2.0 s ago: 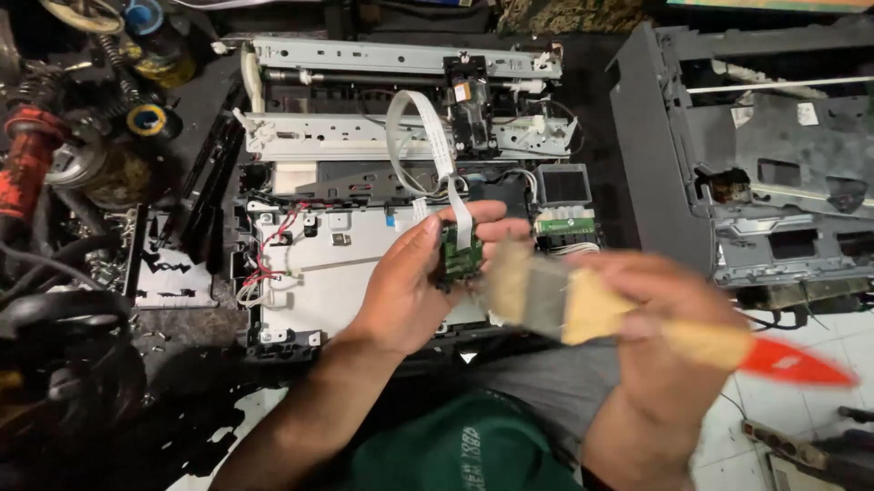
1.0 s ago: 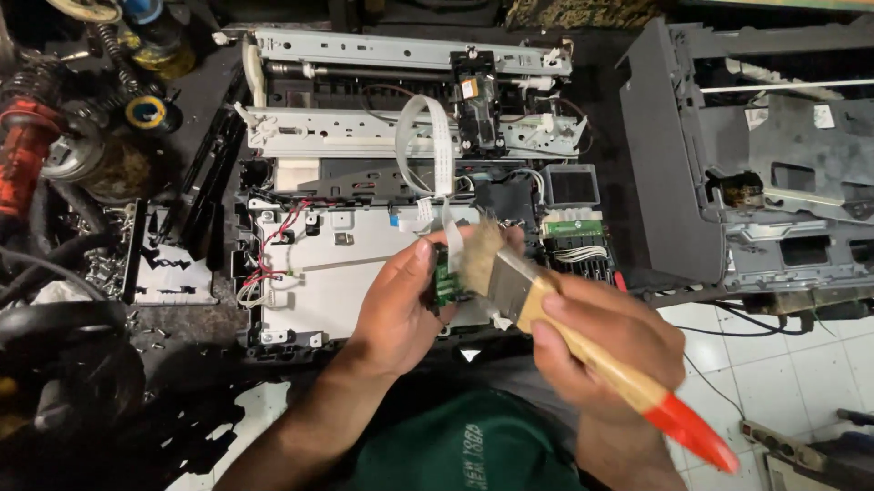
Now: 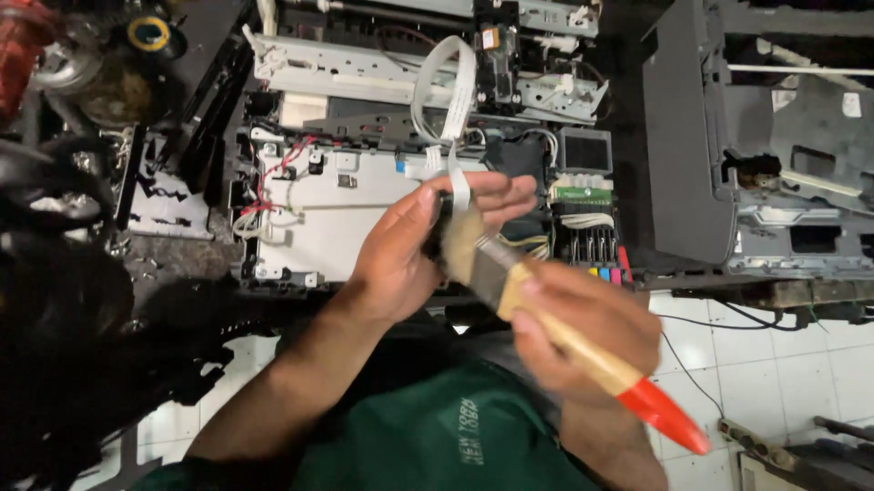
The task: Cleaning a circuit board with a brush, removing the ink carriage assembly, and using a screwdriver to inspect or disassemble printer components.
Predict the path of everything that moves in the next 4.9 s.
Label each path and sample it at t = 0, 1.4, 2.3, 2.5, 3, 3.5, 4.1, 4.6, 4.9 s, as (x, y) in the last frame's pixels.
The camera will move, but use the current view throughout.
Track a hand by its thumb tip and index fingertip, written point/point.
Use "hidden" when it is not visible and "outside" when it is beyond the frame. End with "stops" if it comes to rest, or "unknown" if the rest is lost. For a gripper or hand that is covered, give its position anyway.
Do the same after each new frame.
wooden paintbrush with red tip: (553, 321) (574, 285) (556, 305) (594, 318) (667, 313) (543, 318) (524, 309) (558, 312) (543, 331)
small green circuit board with ribbon cable: (442, 229) (453, 222) (449, 217) (449, 223) (454, 217) (459, 212) (449, 210) (437, 211) (434, 210)
left hand: (433, 198)/(506, 184) (434, 176)/(514, 209) (426, 175)/(498, 189) (428, 181)/(496, 190) (467, 211)/(482, 202) (407, 187)/(496, 184) (405, 196)/(495, 162) (368, 185)/(464, 137) (370, 180)/(453, 139)
right hand: (524, 301)/(528, 288) (533, 279)/(536, 258) (504, 277)/(495, 269) (539, 304)/(536, 288) (655, 305)/(680, 284) (513, 300)/(522, 278) (491, 278)/(499, 263) (527, 297)/(553, 276) (504, 315)/(520, 285)

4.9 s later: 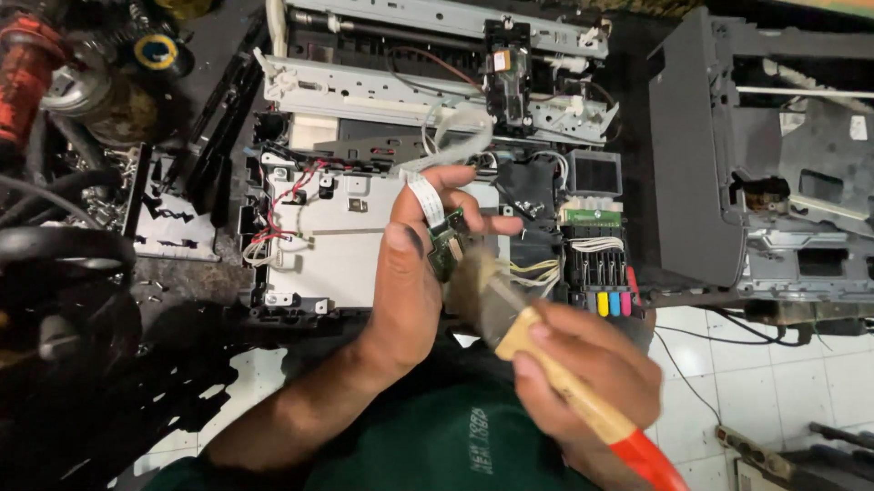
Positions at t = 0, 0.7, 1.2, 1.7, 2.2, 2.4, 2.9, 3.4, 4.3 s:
wooden paintbrush with red tip: (560, 368) (592, 357) (664, 336) (669, 339) (660, 352) (578, 277) (328, 192) (336, 183) (336, 183)
small green circuit board with ribbon cable: (449, 245) (466, 237) (460, 229) (479, 215) (480, 237) stops
left hand: (394, 233)/(472, 178) (475, 217)/(483, 205) (496, 242)/(470, 187) (495, 241)/(494, 176) (465, 267)/(480, 227) (439, 314)/(446, 269) (318, 252)/(286, 196) (297, 256)/(256, 218) (305, 289)/(228, 237)
right hand: (519, 350)/(536, 322) (554, 360)/(577, 327) (652, 339)/(683, 307) (655, 336)/(682, 305) (693, 361)/(654, 322) (569, 253)/(538, 275) (561, 278)/(543, 230) (696, 344)/(690, 326) (616, 326)/(630, 277)

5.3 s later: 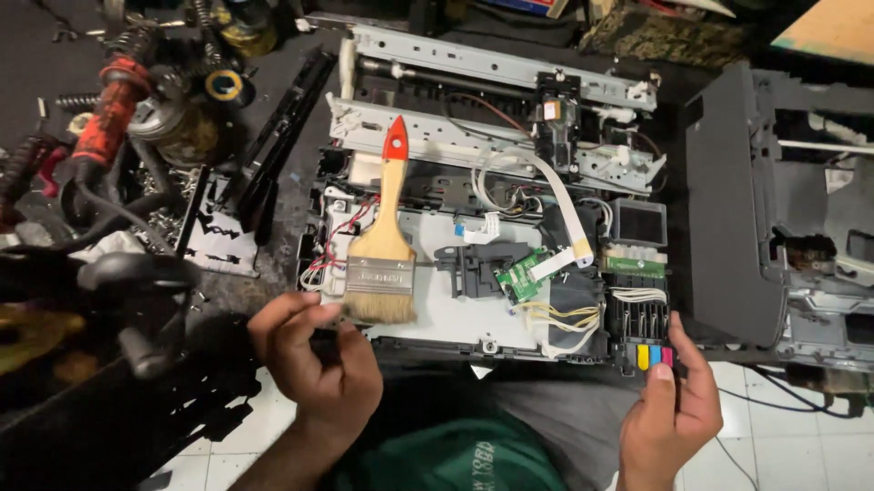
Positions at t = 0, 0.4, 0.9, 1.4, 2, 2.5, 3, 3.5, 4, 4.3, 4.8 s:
black and red screwdrivers: (685, 321) (685, 321) (679, 314) (712, 310) (689, 299) (686, 282) (727, 259) outside (732, 145) (704, 138) (691, 134)
left hand: (334, 324)/(334, 310) (321, 305)/(309, 273) (362, 398)/(370, 396) (448, 354)/(456, 360) (437, 333)/(439, 364) (467, 339)/(460, 375) (467, 337)/(460, 371) (466, 338)/(458, 370) (465, 334)/(454, 367) (467, 335)/(446, 372) (468, 334)/(465, 365)
right hand: (660, 366)/(679, 330) (676, 395)/(683, 344) (651, 350)/(692, 295) (687, 327)/(718, 295) (658, 303)/(717, 273) (665, 291)/(692, 260) (710, 266)/(714, 262) outside (702, 82)/(713, 107) (667, 88)/(659, 109) (651, 85)/(672, 94)

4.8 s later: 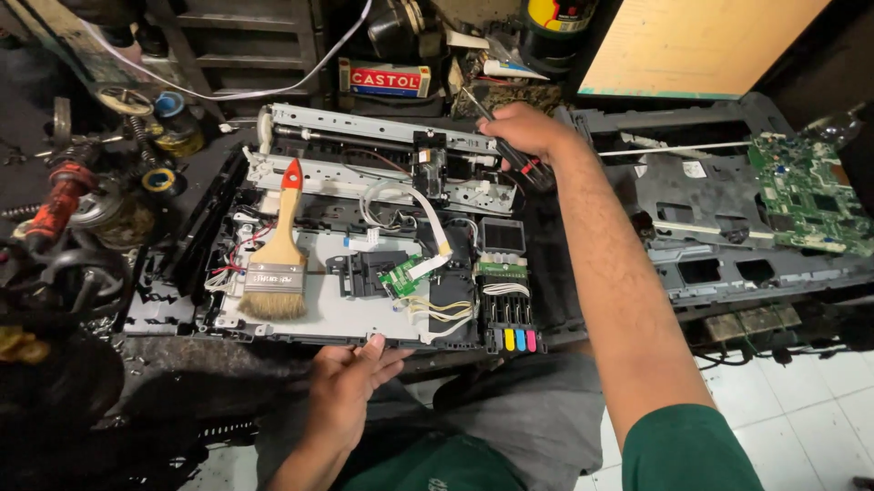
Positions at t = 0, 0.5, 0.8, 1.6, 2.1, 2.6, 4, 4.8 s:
open printer chassis: (376, 230) (391, 262) (391, 257) (386, 257) (386, 247) (365, 228) (360, 211) (360, 211)
black and red screwdrivers: (519, 155) (547, 191) (559, 222) (570, 282) (566, 299) (550, 307) (524, 231) (500, 250)
left hand: (379, 340)/(381, 368) (375, 371)/(357, 410) (349, 356)/(347, 362) (318, 299)/(290, 328) (312, 241)/(283, 257) (277, 192)/(269, 228) (174, 325)/(194, 292) (243, 350)/(244, 323)
right hand: (478, 127)/(495, 131) (508, 174)/(498, 161) (519, 197)/(513, 184) (530, 243)/(540, 226) (522, 257)/(536, 234) (504, 271)/(512, 246) (510, 227)/(523, 218) (501, 235)/(503, 207)

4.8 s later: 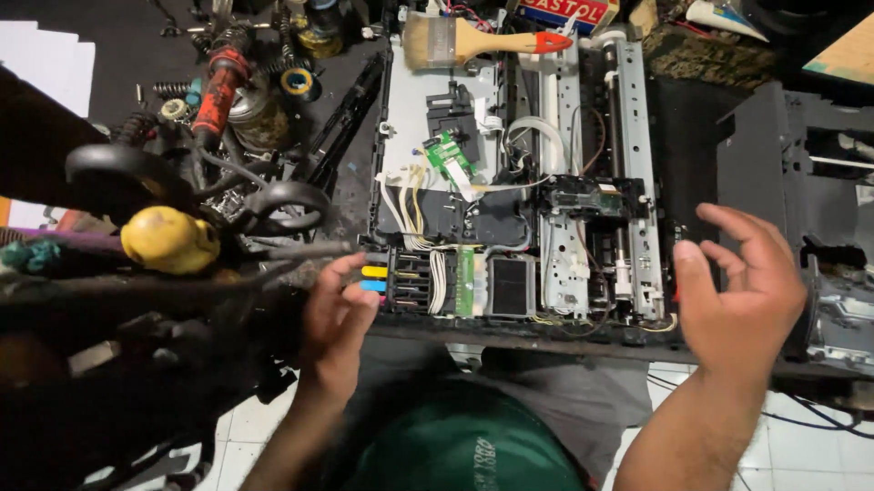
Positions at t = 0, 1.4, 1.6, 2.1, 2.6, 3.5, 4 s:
white wire bundle with connectors: (393, 211) (393, 211) (394, 196) (432, 193) (469, 215) (456, 211) (472, 198)
left hand: (370, 295)/(366, 262) (410, 200)/(369, 215) (418, 205)/(374, 242) (428, 212)/(396, 230) (454, 237)/(438, 237) (451, 232)/(439, 232) (467, 222)/(444, 235)
right hand: (689, 244)/(704, 211) (471, 347)/(476, 286) (487, 341)/(496, 286) (503, 333)/(514, 279) (515, 332)/(528, 279) (525, 344)/(536, 289) (537, 346)/(547, 289)

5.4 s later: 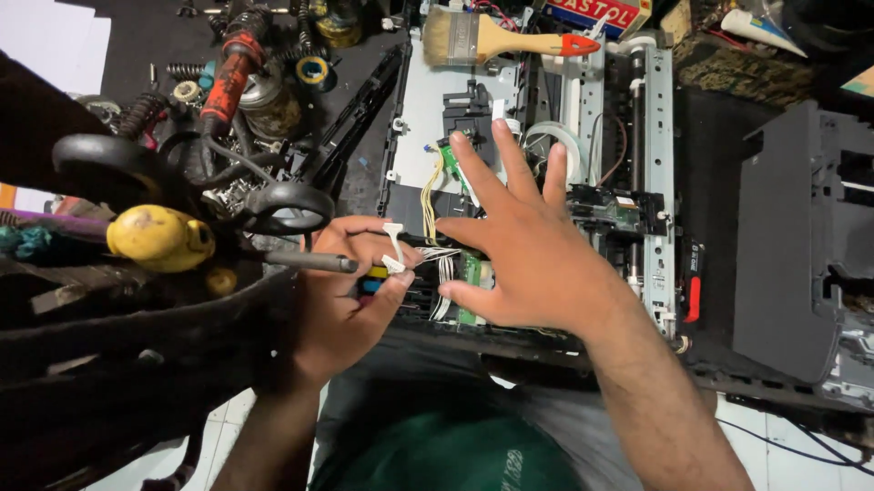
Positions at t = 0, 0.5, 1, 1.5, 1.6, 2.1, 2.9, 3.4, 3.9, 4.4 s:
white wire bundle with connectors: (396, 251) (390, 242) (394, 232) (394, 234) (394, 233) (412, 224) (380, 224) (400, 210) stops
left hand: (405, 272)/(406, 268) (395, 263)/(406, 255) (401, 253)/(409, 252) (400, 258)/(410, 251) (399, 257)/(411, 248) (422, 234)/(405, 228) (379, 249)/(373, 213) (391, 276)/(378, 250) (389, 276)/(398, 253) (390, 275)/(388, 287)
right hand: (443, 294)/(438, 235) (432, 325)/(427, 240) (445, 304)/(428, 238) (446, 296)/(429, 245) (445, 290)/(429, 250) (462, 309)/(434, 239) (582, 381)/(581, 316) (483, 362)/(498, 302) (472, 284)/(454, 229) (467, 280)/(458, 194)

